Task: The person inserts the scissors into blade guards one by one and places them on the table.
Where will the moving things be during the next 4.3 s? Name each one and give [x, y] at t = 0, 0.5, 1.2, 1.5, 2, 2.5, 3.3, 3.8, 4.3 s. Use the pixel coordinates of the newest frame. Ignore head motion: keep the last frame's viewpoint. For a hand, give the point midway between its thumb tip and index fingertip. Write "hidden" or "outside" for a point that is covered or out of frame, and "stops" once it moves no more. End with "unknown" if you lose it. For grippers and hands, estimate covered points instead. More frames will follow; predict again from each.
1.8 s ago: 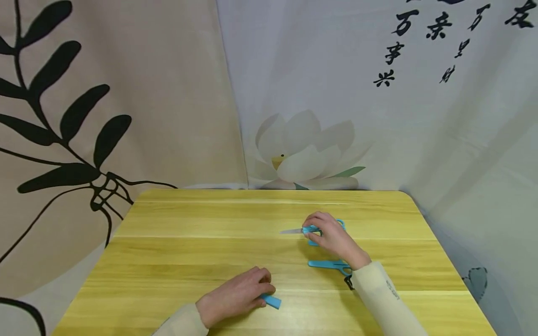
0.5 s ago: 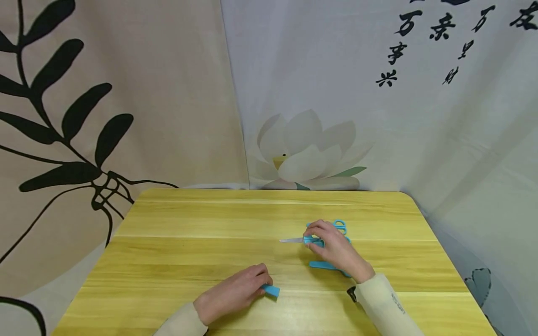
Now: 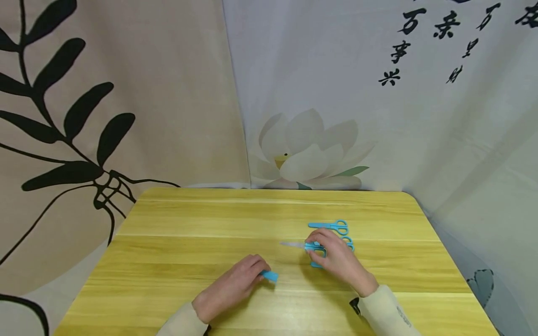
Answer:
blue-handled scissors: [307, 245] [306, 254] [304, 261] [304, 261] [302, 261] [298, 260] [294, 260] stops
blue plastic blade guard: [266, 274] [262, 266] [263, 261] [263, 261] [264, 260] [265, 260] stops
left hand: [262, 275] [258, 267] [259, 260] [260, 261] [260, 260] stops
right hand: [301, 249] [301, 256] [300, 262] [299, 262] [296, 262] [292, 261] [288, 262] stops

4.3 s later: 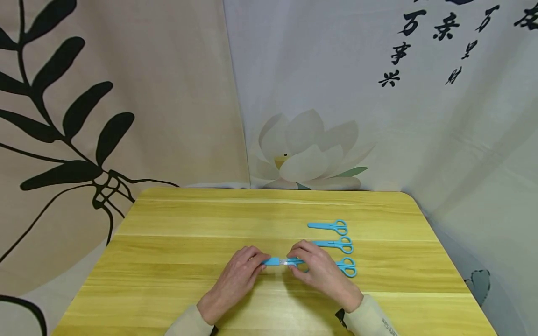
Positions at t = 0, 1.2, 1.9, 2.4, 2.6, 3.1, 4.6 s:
blue-handled scissors: [289, 261] [288, 261] [288, 260] [288, 260] [288, 260] [287, 260] [307, 240]
blue plastic blade guard: [268, 261] [269, 260] [270, 260] [272, 260] [272, 260] [274, 260] [292, 241]
left hand: [264, 263] [265, 261] [267, 260] [268, 260] [269, 260] [271, 260] [259, 252]
right hand: [284, 263] [283, 262] [282, 261] [281, 261] [281, 261] [281, 261] [303, 243]

